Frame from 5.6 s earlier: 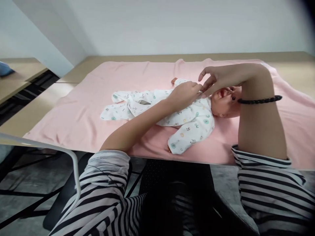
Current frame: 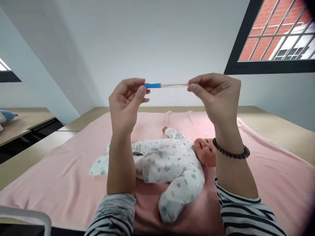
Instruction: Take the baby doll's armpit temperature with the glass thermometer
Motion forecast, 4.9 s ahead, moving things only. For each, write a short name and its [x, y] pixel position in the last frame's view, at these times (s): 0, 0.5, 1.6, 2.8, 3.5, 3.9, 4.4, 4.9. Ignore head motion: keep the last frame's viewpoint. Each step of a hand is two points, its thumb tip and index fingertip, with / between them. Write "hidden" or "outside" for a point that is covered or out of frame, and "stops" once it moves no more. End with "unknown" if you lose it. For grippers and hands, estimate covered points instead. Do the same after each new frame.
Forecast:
glass thermometer with blue cap: [166, 86] [173, 99] [173, 97] [162, 100] [166, 106] [172, 103] [190, 93] [221, 77]
left hand: [148, 86]/[147, 78] [155, 101]/[157, 98] [154, 101]/[153, 92] [148, 103]/[149, 97] [150, 106]/[151, 97] [159, 107]/[160, 97] [118, 89]/[138, 104] [128, 91]/[139, 117]
right hand: [190, 83]/[192, 80] [205, 94]/[208, 90] [198, 98]/[198, 92] [218, 85]/[218, 75] [185, 114]/[188, 120] [193, 94]/[208, 114] [213, 87]/[216, 108] [208, 81]/[214, 104]

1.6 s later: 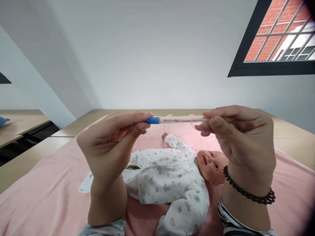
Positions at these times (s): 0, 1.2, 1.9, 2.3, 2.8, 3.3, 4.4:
glass thermometer with blue cap: [175, 119] [161, 118] [166, 126] [173, 124] [197, 111] [239, 92] [278, 101]
left hand: [150, 124]/[148, 115] [143, 121]/[144, 115] [146, 126]/[146, 115] [157, 129]/[158, 116] [98, 112]/[128, 129] [112, 115]/[129, 148] [121, 119]/[137, 131]
right hand: [209, 121]/[208, 114] [235, 102]/[235, 91] [190, 136]/[193, 143] [201, 114]/[220, 138] [229, 106]/[232, 133] [221, 97]/[226, 123] [239, 97]/[229, 124]

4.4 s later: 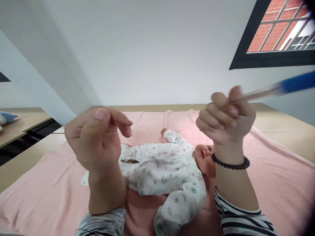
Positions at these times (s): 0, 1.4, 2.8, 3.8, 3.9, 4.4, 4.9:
glass thermometer with blue cap: [273, 90] [175, 121] [176, 109] [171, 101] [171, 95] [142, 79] [186, 82]
left hand: [108, 112]/[124, 123] [100, 114]/[119, 125] [158, 123]/[157, 108] [141, 107]/[137, 107] [136, 106]/[137, 103] [139, 106]/[119, 80] [148, 117]/[151, 99]
right hand: [232, 87]/[224, 117] [191, 106]/[209, 117] [197, 98]/[196, 114] [197, 101]/[206, 96] [192, 103]/[206, 86] [176, 127]/[181, 77] [201, 111]/[227, 70]

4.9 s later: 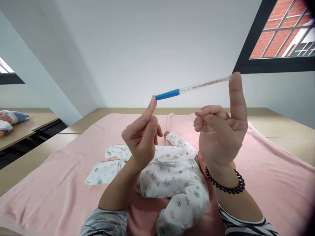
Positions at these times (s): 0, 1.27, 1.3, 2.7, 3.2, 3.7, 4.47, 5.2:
glass thermometer with blue cap: [192, 88] [186, 98] [185, 98] hidden [199, 143] stops
white patterned baby onesie: [166, 172] [166, 172] [166, 172] [172, 176] [169, 178] stops
left hand: [155, 119]/[159, 103] [148, 116]/[153, 100] [148, 116]/[152, 100] [186, 162]/[181, 162] [175, 167]/[172, 164] [172, 161]/[172, 161] [174, 160]/[175, 165] [174, 169]/[173, 165]
right hand: [206, 114]/[230, 77] [218, 98]/[223, 96] [216, 99]/[223, 96] [197, 155]/[194, 151] [196, 164]/[195, 163] [197, 164]/[197, 164] [200, 162]/[199, 164] [198, 164]/[195, 171]

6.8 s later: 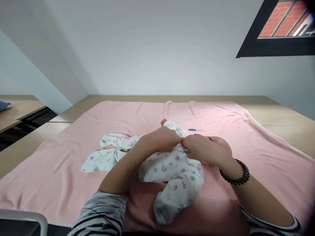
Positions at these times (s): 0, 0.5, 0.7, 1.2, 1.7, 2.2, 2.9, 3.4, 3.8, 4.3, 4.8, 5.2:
white patterned baby onesie: [166, 164] [166, 162] [166, 162] [164, 163] [165, 163] [165, 164] [164, 164] [167, 170] [165, 170] stops
right hand: [196, 151]/[193, 152] [196, 145]/[188, 145] [197, 146]/[190, 146] [193, 147]/[193, 151] [192, 147]/[195, 152] [193, 148]/[194, 152] [195, 149]/[196, 153] [206, 175]/[201, 182] [194, 160]/[188, 159] [195, 149]/[189, 153] [190, 139]/[192, 141] [197, 124]/[192, 125]

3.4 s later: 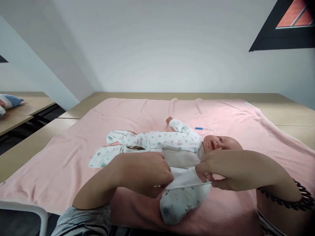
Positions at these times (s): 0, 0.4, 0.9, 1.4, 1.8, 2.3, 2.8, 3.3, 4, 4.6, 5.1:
glass thermometer with blue cap: [205, 129] [205, 129] [205, 129] [205, 129] [205, 129] [205, 129] [205, 129] [206, 121] [188, 129] [190, 131] hidden
left hand: [160, 183]/[156, 189] [160, 156]/[158, 158] [156, 149]/[157, 148] [153, 141]/[155, 144] [153, 130]/[158, 126] [173, 135]/[170, 135] [174, 127]/[170, 131] [174, 126]/[172, 129] [174, 125]/[172, 129] [175, 128]/[172, 131] [168, 125]/[168, 127]
right hand: [217, 177]/[210, 183] [202, 160]/[196, 158] [203, 149]/[197, 153] [199, 138]/[201, 140] [206, 122]/[201, 123] [219, 130]/[216, 129] [217, 130]/[215, 128] [217, 121]/[217, 122] [198, 134]/[198, 141] [186, 139]/[189, 135] [199, 135]/[195, 135]

